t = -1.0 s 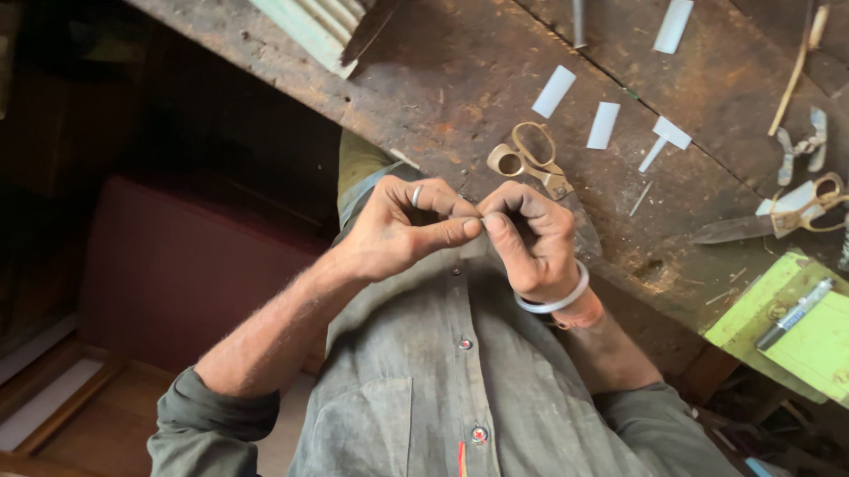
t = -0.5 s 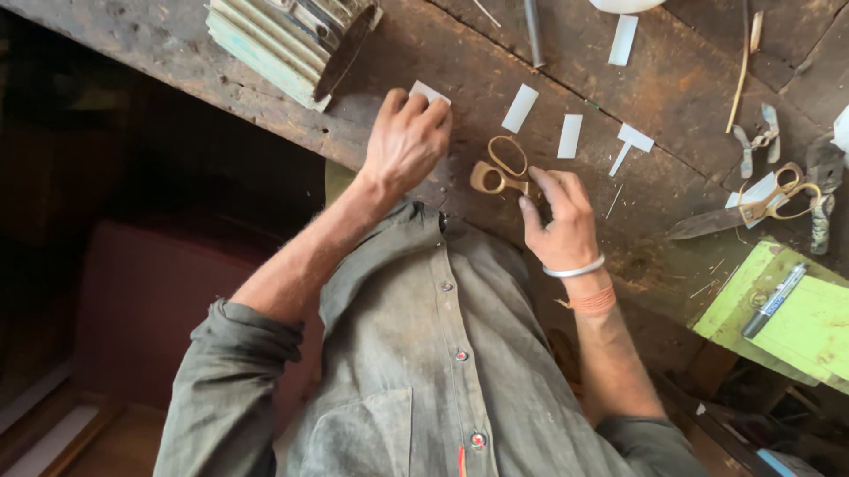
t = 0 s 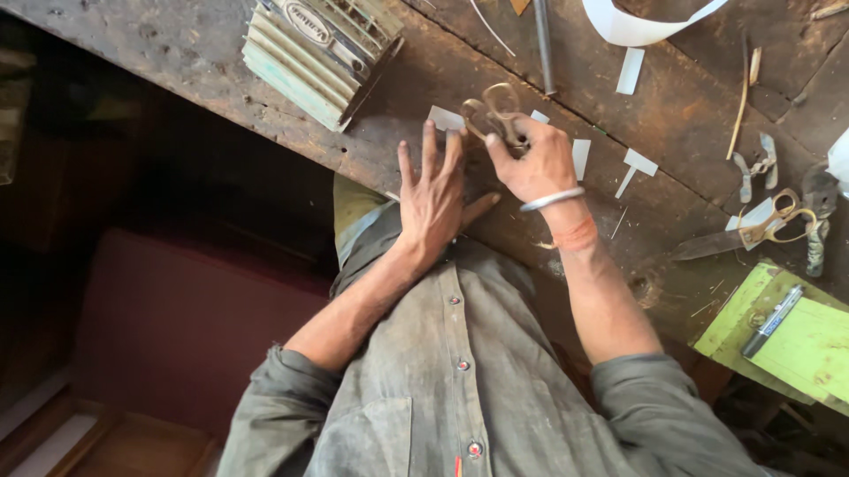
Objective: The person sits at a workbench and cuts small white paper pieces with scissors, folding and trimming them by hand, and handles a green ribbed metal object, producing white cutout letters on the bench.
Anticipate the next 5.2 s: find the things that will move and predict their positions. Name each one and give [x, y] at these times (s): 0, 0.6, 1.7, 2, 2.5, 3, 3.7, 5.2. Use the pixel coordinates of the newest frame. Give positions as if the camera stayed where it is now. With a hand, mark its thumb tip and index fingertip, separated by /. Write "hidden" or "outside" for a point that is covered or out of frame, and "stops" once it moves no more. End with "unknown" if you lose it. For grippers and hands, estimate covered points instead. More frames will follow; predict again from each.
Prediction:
brass-handled scissors: [505, 129] [490, 149] [490, 102] [472, 119] [473, 124] [517, 183] [523, 211] [523, 211]
green ribbed metal motor housing: [320, 56] [320, 56] [320, 56] [320, 56] [320, 56] [320, 56] [320, 56] [302, 34]
small white paper piece: [447, 121] [450, 123] [460, 123] [460, 124] [460, 125] [468, 126] [431, 220] [341, 93]
left hand: [498, 199]/[462, 133] [484, 192]/[468, 134] [486, 158]/[457, 106] [488, 200]/[457, 131] [480, 210]/[451, 133] [465, 126]/[450, 97] [429, 224]/[420, 214] outside/[258, 17]
right hand: [490, 133]/[499, 125] [483, 152]/[483, 132] [478, 114]/[490, 102] [464, 128]/[473, 116] [475, 121]/[478, 102] [516, 190]/[529, 152] [451, 242]/[439, 210] [332, 92]/[338, 77]

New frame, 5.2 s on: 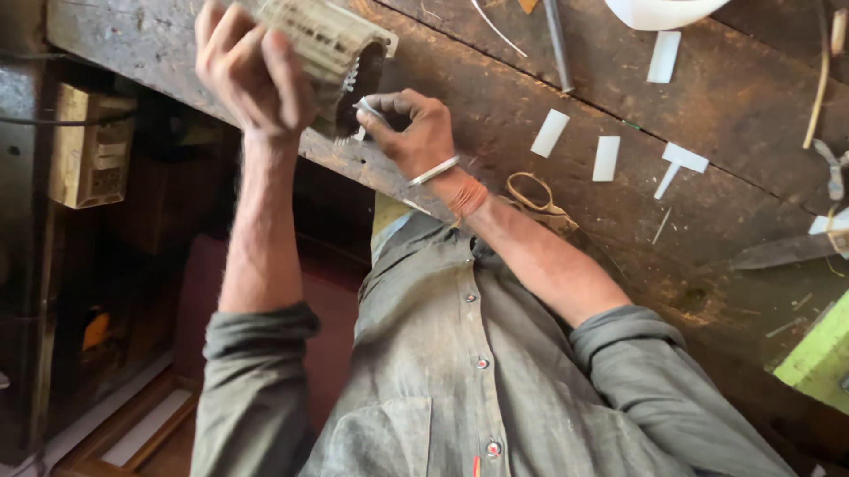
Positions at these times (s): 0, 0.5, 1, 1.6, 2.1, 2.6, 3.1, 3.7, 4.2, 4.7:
green ribbed metal motor housing: [322, 61] [298, 94] [299, 94] [300, 92] [302, 85] [301, 82] [301, 84] [313, 73] [342, 58] [342, 58]
small white paper piece: [367, 109] [344, 112] [349, 114] [354, 116] [356, 108] [358, 109] [355, 106] [367, 128] hidden hidden
left hand: [279, 28]/[287, 51] [258, 135]/[267, 143] [253, 139]/[272, 145] [266, 138]/[277, 142] [270, 133]/[279, 138] [271, 133]/[279, 140] [275, 130]/[281, 135] [286, 96]/[284, 90] [333, 68]/[336, 62] unknown
right hand: [358, 109]/[365, 94] [345, 121]/[349, 107] [346, 126]/[341, 112] [355, 133]/[359, 117] [357, 122]/[357, 108] [362, 120]/[366, 102] [365, 116]/[364, 101] [375, 127]/[368, 111] [456, 143]/[455, 132] [460, 148]/[462, 140]

